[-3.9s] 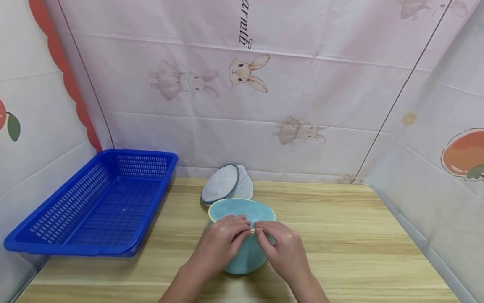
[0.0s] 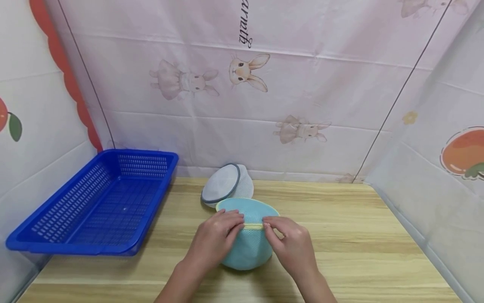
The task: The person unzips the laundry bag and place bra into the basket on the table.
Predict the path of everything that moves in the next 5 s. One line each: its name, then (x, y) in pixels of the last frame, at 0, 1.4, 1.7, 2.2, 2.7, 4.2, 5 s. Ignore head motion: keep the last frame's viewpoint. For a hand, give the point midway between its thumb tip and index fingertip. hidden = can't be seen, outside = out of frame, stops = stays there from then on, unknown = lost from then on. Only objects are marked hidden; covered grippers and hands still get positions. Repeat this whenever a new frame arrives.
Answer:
left hand: (241, 224) (247, 228) (251, 231) (249, 230) (250, 232) (239, 245) (241, 238)
right hand: (261, 223) (259, 224) (251, 229) (258, 224) (256, 227) (269, 226) (259, 233)

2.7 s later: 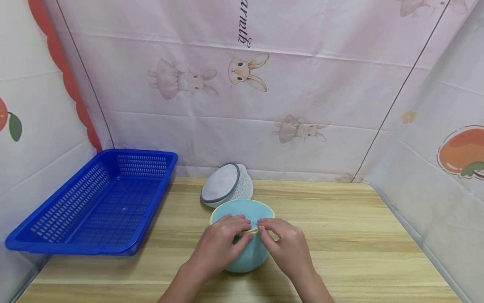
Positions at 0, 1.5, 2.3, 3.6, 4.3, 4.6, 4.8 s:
left hand: (250, 231) (239, 244) (240, 238) (245, 247) (240, 229) (233, 236) (234, 235)
right hand: (255, 226) (269, 226) (258, 232) (277, 218) (266, 220) stops

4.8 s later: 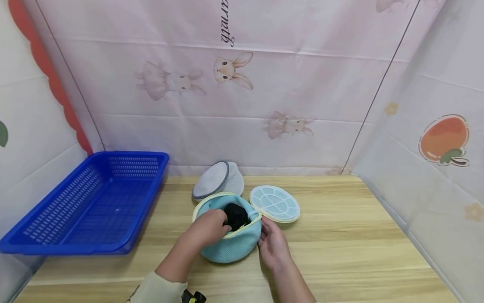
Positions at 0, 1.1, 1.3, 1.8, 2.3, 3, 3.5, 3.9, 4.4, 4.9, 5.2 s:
rolled black garment: (235, 215) (243, 216) (243, 216) (242, 216) (241, 214) (187, 190) (140, 200) (117, 205) (127, 216) (113, 234) (113, 234)
left hand: (224, 230) (240, 215) (242, 216) (243, 217) (243, 213) (190, 187) (143, 196) (122, 201) (131, 217) (133, 208) (162, 188)

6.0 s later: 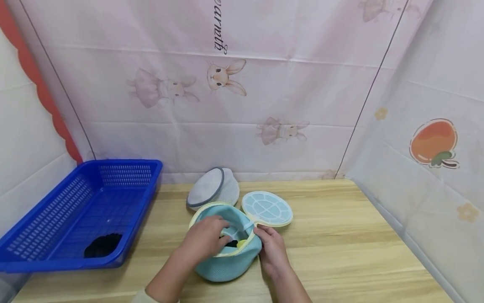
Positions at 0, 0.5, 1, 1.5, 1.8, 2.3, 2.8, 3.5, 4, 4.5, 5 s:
teal mesh laundry bag with yellow trim: (225, 242) (223, 242) (223, 244) (223, 240) (222, 241) (221, 240) (221, 240) (221, 240) (221, 240) (236, 239) (270, 218)
rolled yellow and black garment: (235, 243) (233, 244) (233, 247) (227, 234) (208, 209) (138, 201) (90, 220) (95, 226) (83, 235) stops
left hand: (226, 235) (230, 246) (231, 250) (220, 233) (202, 213) (138, 206) (87, 225) (104, 221) (170, 222) (205, 245) (217, 262)
right hand: (251, 225) (250, 226) (251, 226) (251, 226) (251, 227) (251, 226) (251, 226) (251, 226) (252, 226) (265, 222) (300, 210)

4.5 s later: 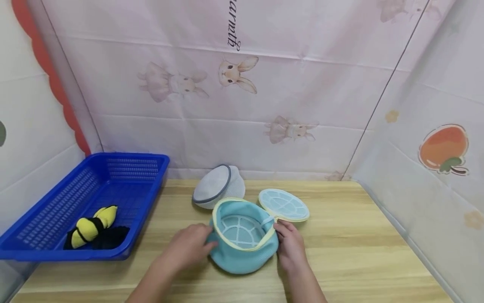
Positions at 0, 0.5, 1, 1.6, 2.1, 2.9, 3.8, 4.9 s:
teal mesh laundry bag with yellow trim: (243, 237) (277, 217) (281, 202) (280, 192) stops
white mesh laundry bag with gray trim: (219, 186) (219, 186) (219, 186) (219, 186) (219, 189) (224, 215) (233, 219) (230, 215)
left hand: (212, 242) (223, 259) (222, 265) (216, 227) (214, 215) (226, 235) (207, 220) (220, 217)
right hand: (271, 221) (307, 211) (313, 196) (304, 197) (300, 199) (246, 219) (254, 220) (252, 207)

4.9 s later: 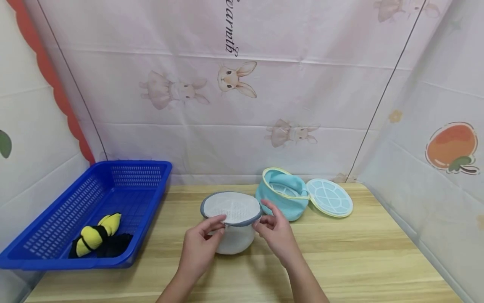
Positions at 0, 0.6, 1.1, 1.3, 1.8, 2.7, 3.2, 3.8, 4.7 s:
white mesh laundry bag with gray trim: (231, 221) (235, 224) (234, 225) (234, 225) (237, 229) (236, 231) (234, 233) stops
left hand: (221, 223) (237, 223) (231, 225) (231, 226) (232, 226) (231, 230) (224, 225) (232, 232) (230, 231)
right hand: (253, 211) (240, 222) (235, 225) (235, 223) (236, 224) (240, 222) (237, 226) stops

